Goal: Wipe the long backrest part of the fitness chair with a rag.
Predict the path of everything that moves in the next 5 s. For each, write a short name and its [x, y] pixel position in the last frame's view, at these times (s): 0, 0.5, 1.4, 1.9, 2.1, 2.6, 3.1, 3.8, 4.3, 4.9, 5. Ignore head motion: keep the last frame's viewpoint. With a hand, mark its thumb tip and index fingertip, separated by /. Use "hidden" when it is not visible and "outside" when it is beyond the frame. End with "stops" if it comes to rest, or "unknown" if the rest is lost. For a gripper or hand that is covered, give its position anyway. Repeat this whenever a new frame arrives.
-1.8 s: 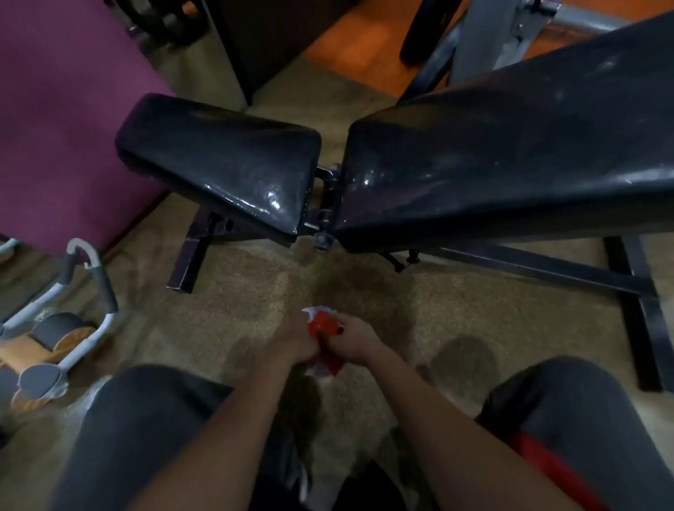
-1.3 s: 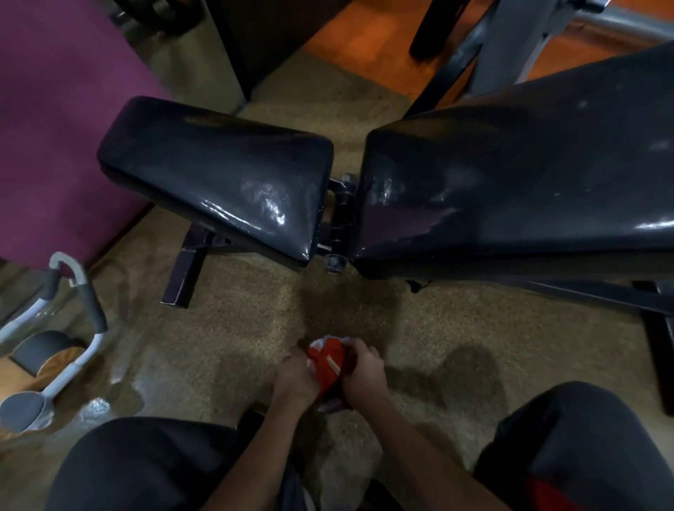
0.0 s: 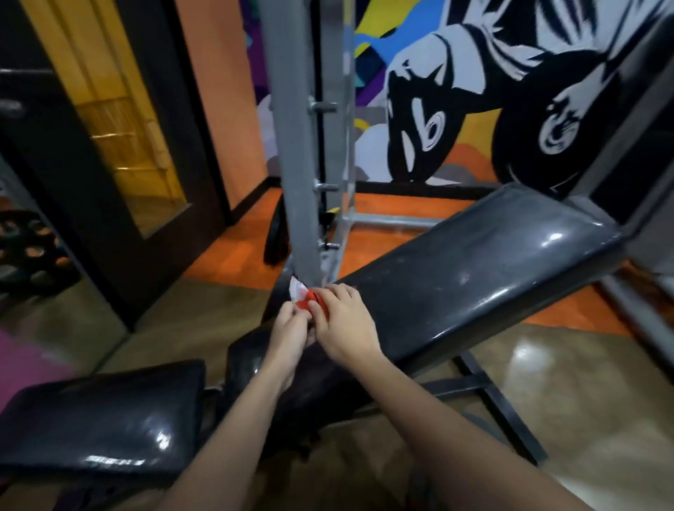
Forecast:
red and grey rag: [306, 300] [433, 251] [470, 229] [486, 215] [465, 235] [492, 207] [485, 208] [501, 207] [514, 209] [491, 248] [526, 223]
left hand: [310, 319]/[318, 309] [404, 298]/[382, 284] [435, 294]/[400, 275] [470, 288]/[417, 252] stops
right hand: [315, 300]/[313, 297] [428, 260]/[425, 253] [460, 241]/[456, 232] [473, 223]/[474, 211] [458, 255]/[454, 246] [474, 214]/[472, 207] [469, 215]/[468, 209] [489, 214]/[484, 207] [495, 219]/[493, 214] [481, 263]/[475, 252] [513, 231]/[511, 222]

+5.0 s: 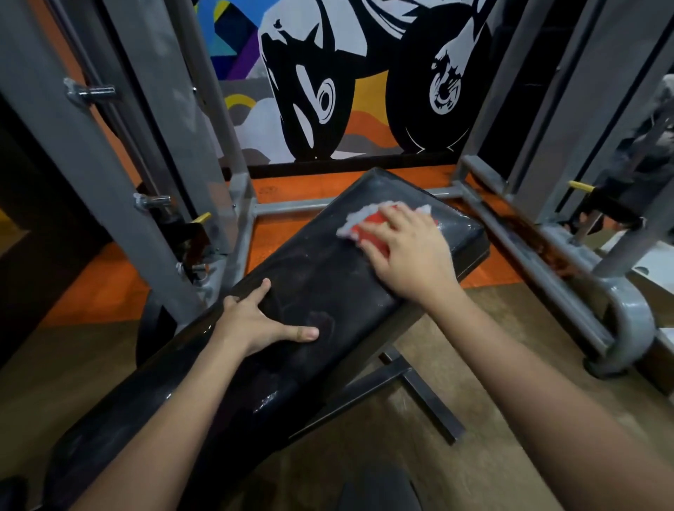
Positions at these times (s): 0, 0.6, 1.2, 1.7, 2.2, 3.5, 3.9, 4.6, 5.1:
red and grey rag: [381, 224] [416, 231] [464, 214] [450, 217] [386, 269] [307, 347] [340, 342] [410, 280] [373, 251]
left hand: [321, 333]/[269, 277] [330, 339]/[301, 267] [359, 312]/[347, 245] [359, 310]/[345, 245] [355, 310]/[343, 246] [260, 397]/[252, 341] [268, 374]/[254, 326] stops
right hand: [366, 238]/[367, 223] [395, 242]/[402, 222] [441, 213]/[449, 199] [422, 215]/[431, 203] [360, 283]/[367, 260] [286, 377]/[295, 340] [304, 353]/[350, 328] [375, 281]/[421, 271] [347, 273]/[353, 248]

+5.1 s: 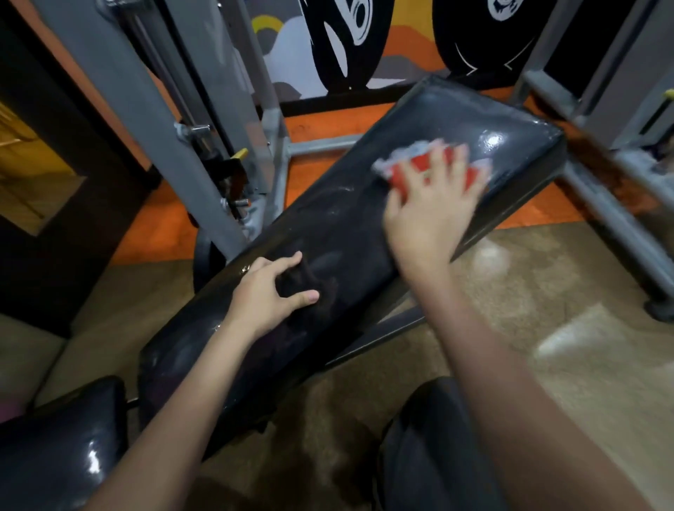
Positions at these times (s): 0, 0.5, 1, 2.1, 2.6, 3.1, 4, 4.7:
red and grey rag: [430, 170] [341, 191] [263, 252] [302, 222] [320, 197] [276, 254] [338, 189] [390, 132]
left hand: [317, 293]/[300, 251] [293, 304]/[259, 273] [274, 338]/[242, 285] [265, 344]/[229, 290] [266, 342]/[228, 289] [282, 315]/[268, 274] [352, 265]/[316, 206] [350, 267]/[321, 207]
right hand: [400, 194]/[406, 168] [322, 216]/[332, 197] [251, 270]/[258, 253] [291, 245]/[294, 232] [310, 218]/[318, 204] [268, 282]/[271, 264] [334, 213]/[335, 204] [383, 146]/[381, 130]

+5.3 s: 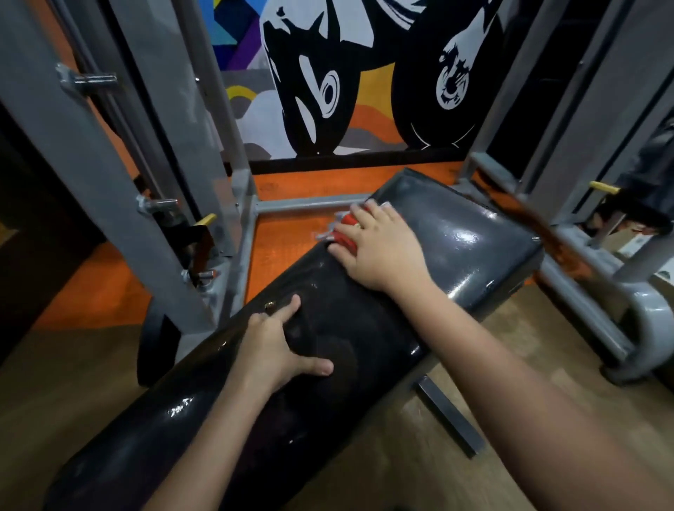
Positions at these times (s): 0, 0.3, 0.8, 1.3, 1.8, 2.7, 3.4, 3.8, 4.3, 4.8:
red and grey rag: [351, 227] [333, 276] [370, 286] [382, 264] [390, 221] [436, 165] [407, 198] [431, 240] [441, 226] [441, 225]
left hand: [333, 369]/[298, 293] [335, 369]/[295, 296] [335, 366]/[297, 289] [334, 369]/[296, 290] [350, 314]/[296, 292] [435, 231]/[353, 238] [436, 253]/[356, 240] [426, 282]/[343, 259] stops
right hand: [332, 245]/[338, 223] [329, 298]/[320, 281] [378, 306]/[357, 283] [385, 285]/[364, 268] [388, 240]/[372, 228] [429, 168]/[422, 158] [412, 210]/[394, 199] [444, 258]/[415, 241] [453, 243]/[425, 225] [452, 239]/[427, 231]

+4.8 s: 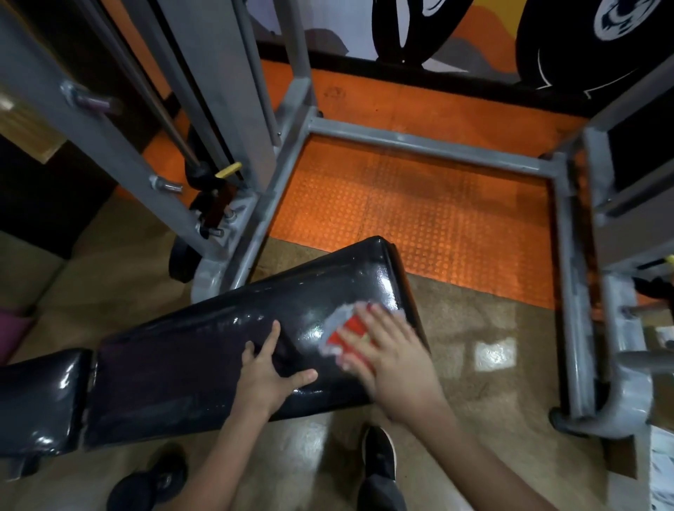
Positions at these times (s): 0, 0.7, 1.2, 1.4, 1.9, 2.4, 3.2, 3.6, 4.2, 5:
red and grey rag: [356, 331] [333, 295] [298, 300] [274, 376] [227, 371] [210, 357] [217, 322] [207, 343] [187, 321] [172, 353]
left hand: [317, 373]/[276, 318] [311, 375]/[275, 323] [258, 408]/[250, 364] [226, 419]/[223, 381] [199, 409]/[192, 375] [186, 412]/[188, 378] [165, 388]/[157, 350] [150, 399]/[150, 353] [133, 402]/[126, 349] [128, 403]/[124, 357]
right hand: [349, 354]/[345, 327] [318, 315]/[319, 292] [279, 317]/[283, 289] [267, 402]/[265, 375] [219, 395]/[219, 365] [199, 379]/[202, 351] [205, 336]/[212, 312] [197, 362]/[202, 337] [168, 330]/[185, 313] [165, 373]/[176, 351]

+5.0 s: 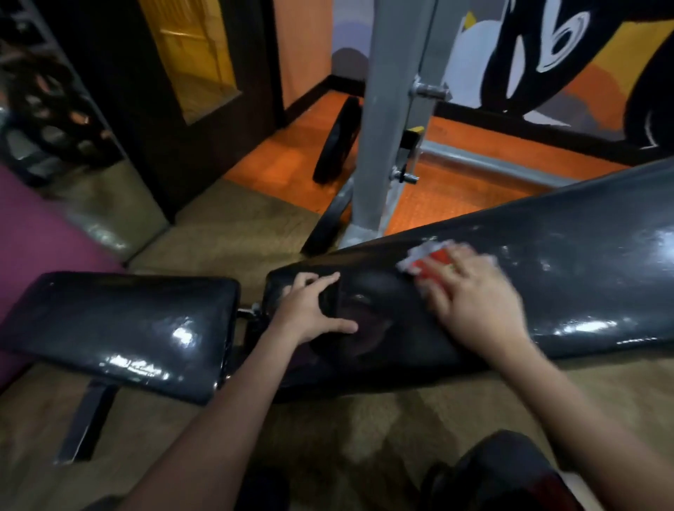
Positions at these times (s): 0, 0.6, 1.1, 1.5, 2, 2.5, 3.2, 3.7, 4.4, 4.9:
red and grey rag: [437, 260] [447, 248] [467, 256] [325, 275] [577, 227] [466, 281] [466, 252] [370, 261] [311, 291] [342, 276]
left hand: [358, 325]/[339, 273] [348, 327]/[326, 289] [343, 328]/[326, 288] [329, 337]/[305, 293] [400, 311]/[354, 275] [376, 317]/[351, 278] [374, 314]/[351, 277] [329, 332]/[312, 300] [302, 336]/[288, 304] [284, 343]/[276, 312]
right hand: [430, 284]/[430, 265] [438, 264]/[441, 248] [457, 273]/[457, 257] [312, 292]/[315, 276] [555, 243]/[559, 224] [460, 299]/[457, 277] [441, 264]/[448, 247] [356, 274]/[361, 258] [306, 307]/[306, 295] [337, 295]/[338, 283]

